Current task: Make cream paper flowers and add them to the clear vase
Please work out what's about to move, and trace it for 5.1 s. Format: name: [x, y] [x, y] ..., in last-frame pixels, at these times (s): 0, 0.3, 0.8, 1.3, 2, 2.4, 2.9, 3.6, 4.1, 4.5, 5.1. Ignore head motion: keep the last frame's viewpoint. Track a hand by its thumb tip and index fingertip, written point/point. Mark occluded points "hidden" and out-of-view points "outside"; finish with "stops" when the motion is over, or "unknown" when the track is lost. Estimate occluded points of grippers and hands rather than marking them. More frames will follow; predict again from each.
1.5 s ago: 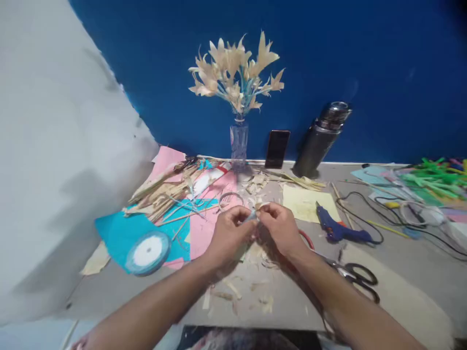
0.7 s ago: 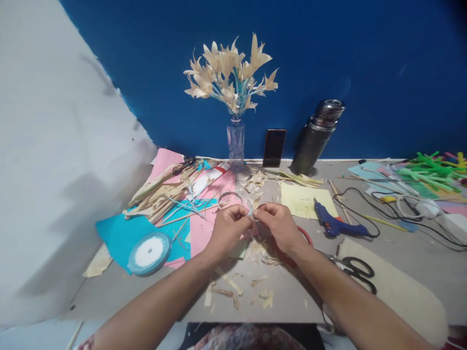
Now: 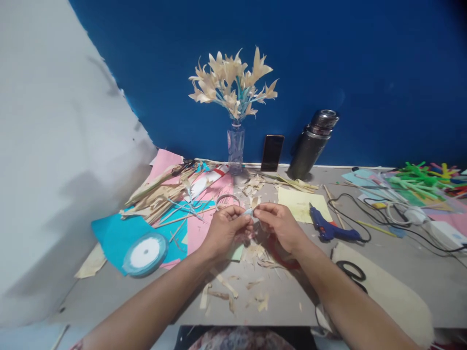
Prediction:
cream paper flower with blue ribbon-wrapped stem: [252, 208] [256, 211] [255, 214] [259, 215] [292, 190] [289, 186] [301, 183] [313, 186] [313, 187] [312, 187] [316, 187]
blue hot glue gun: [327, 229] [327, 229] [327, 229] [327, 229] [329, 224] [386, 199] [381, 200] [367, 202] [369, 202] [372, 201] [336, 213]
left hand: [255, 217]/[248, 219] [256, 222]/[250, 223] [253, 222]/[249, 225] [255, 219]/[249, 225] [296, 192]/[287, 194] [290, 186]/[285, 185] [300, 188]/[296, 189] [314, 192]/[307, 194] [313, 194]/[307, 195] [314, 195]/[307, 196] [314, 198]/[308, 198]
right hand: [254, 213]/[256, 218] [255, 217]/[256, 217] [253, 222]/[255, 220] [285, 216]/[278, 203] [343, 230]/[335, 224] [381, 214]/[370, 208] [383, 212]/[364, 216] [362, 215]/[346, 218] [364, 215]/[348, 221] [359, 214]/[348, 220] [330, 222]/[335, 220]

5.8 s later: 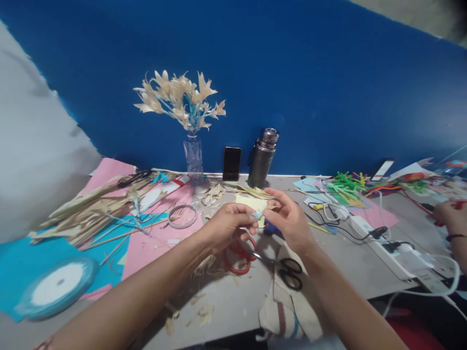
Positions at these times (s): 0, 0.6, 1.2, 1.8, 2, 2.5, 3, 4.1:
cream paper flower with blue ribbon-wrapped stem: [264, 208] [267, 210] [265, 208] [265, 211] [265, 214] [266, 212] [260, 206] [249, 202]
left hand: [261, 220]/[257, 222] [255, 220]/[259, 225] [260, 217]/[257, 223] [265, 223]/[259, 228] [265, 225]/[261, 228] [258, 222]/[260, 226] [253, 218]/[249, 223] [244, 212]/[239, 217]
right hand: [264, 211]/[265, 192] [263, 209]/[269, 195] [288, 198]/[286, 195] [266, 218]/[265, 192] [266, 219]/[267, 188] [264, 211]/[275, 190] [268, 206]/[274, 191] [282, 225]/[281, 217]

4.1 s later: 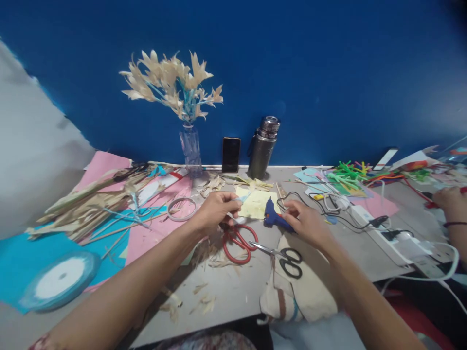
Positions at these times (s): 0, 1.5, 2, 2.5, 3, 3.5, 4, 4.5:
cream paper flower with blue ribbon-wrapped stem: [248, 194] [238, 187] [239, 188] [239, 188] [239, 184] [262, 191] [270, 199] [271, 195]
blue hot glue gun: [275, 217] [268, 197] [266, 198] [271, 196] [273, 205] [265, 222] stops
left hand: [244, 205]/[238, 210] [233, 198]/[233, 202] [232, 199]/[234, 204] [233, 199]/[234, 203] [234, 195]/[232, 200] [258, 207]/[249, 216] [260, 214]/[257, 221] [255, 214]/[257, 223]
right hand: [282, 216]/[281, 209] [268, 207]/[264, 204] [267, 208]/[265, 205] [267, 206]/[267, 204] [275, 212]/[280, 211] [266, 202]/[257, 199] [268, 202]/[269, 202] [262, 196]/[266, 202]

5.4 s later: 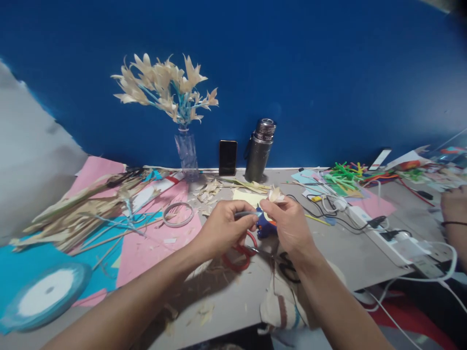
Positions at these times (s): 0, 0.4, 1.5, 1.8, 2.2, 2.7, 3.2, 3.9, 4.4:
cream paper flower with blue ribbon-wrapped stem: [270, 199] [268, 195] [269, 200] [270, 199] [271, 202] [270, 201] [246, 189] [233, 187] [233, 196]
blue hot glue gun: [264, 224] [264, 224] [264, 224] [264, 224] [264, 224] [264, 224] [268, 227] [270, 218] [297, 201]
left hand: [259, 218]/[259, 225] [259, 216]/[254, 224] [261, 217]/[253, 227] [259, 216]/[254, 218] [255, 211]/[250, 218] [251, 217]/[248, 217] [235, 202]/[232, 204] [230, 196]/[231, 197] [232, 207]/[231, 209]
right hand: [259, 201]/[264, 204] [271, 199]/[262, 198] [267, 205]/[261, 204] [267, 205]/[262, 203] [265, 207]/[263, 205] [261, 208]/[259, 204] [283, 237]/[279, 231] [277, 226]/[277, 225] [298, 213]/[295, 214]

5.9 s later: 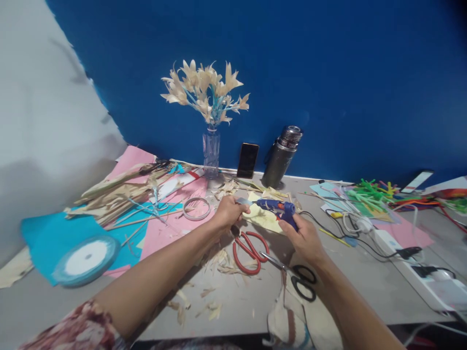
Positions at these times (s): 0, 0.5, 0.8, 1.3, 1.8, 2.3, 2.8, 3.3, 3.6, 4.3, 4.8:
cream paper flower with blue ribbon-wrapped stem: [252, 196] [255, 196] [269, 194] [289, 206] [291, 201] [292, 202] [295, 200] [290, 200] [292, 200] stops
blue hot glue gun: [279, 209] [289, 221] [283, 239] stops
left hand: [249, 206]/[248, 211] [249, 203]/[247, 209] [259, 206]/[256, 213] [277, 221]/[270, 226] [271, 214]/[272, 222] [275, 214]/[273, 222] [272, 213]/[272, 221] [273, 213]/[263, 220] [275, 213]/[268, 221] [278, 214]/[269, 221] [279, 217]/[270, 224]
right hand: [281, 220]/[286, 229] [288, 230]/[287, 223] [292, 243]/[286, 230] [284, 215]/[282, 212] [284, 202]/[285, 212] [280, 206]/[278, 207] [281, 203]/[285, 217] [282, 205]/[280, 210] [286, 205]/[285, 213] [282, 207]/[281, 212] [286, 208]/[280, 206]

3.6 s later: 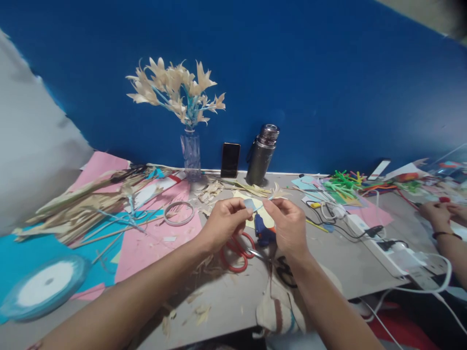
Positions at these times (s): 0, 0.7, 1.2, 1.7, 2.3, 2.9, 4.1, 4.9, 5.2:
cream paper flower with blue ribbon-wrapped stem: [271, 196] [272, 198] [272, 199] [272, 198] [275, 202] [271, 201] [246, 202] [245, 199] [244, 192]
blue hot glue gun: [263, 230] [263, 230] [263, 230] [263, 230] [263, 230] [263, 230] [265, 233] [292, 213] [314, 211]
left hand: [255, 210]/[250, 219] [258, 211]/[251, 218] [260, 213]/[252, 222] [258, 214]/[253, 221] [254, 207]/[255, 220] [257, 212]/[251, 223] [242, 207]/[241, 210] [242, 202]/[237, 201] [242, 194]/[239, 197]
right hand: [265, 201]/[266, 209] [262, 204]/[262, 209] [265, 204]/[261, 203] [266, 204]/[264, 208] [264, 206]/[266, 212] [265, 210]/[261, 210] [281, 232]/[278, 231] [294, 225]/[289, 219] [312, 219]/[300, 214]

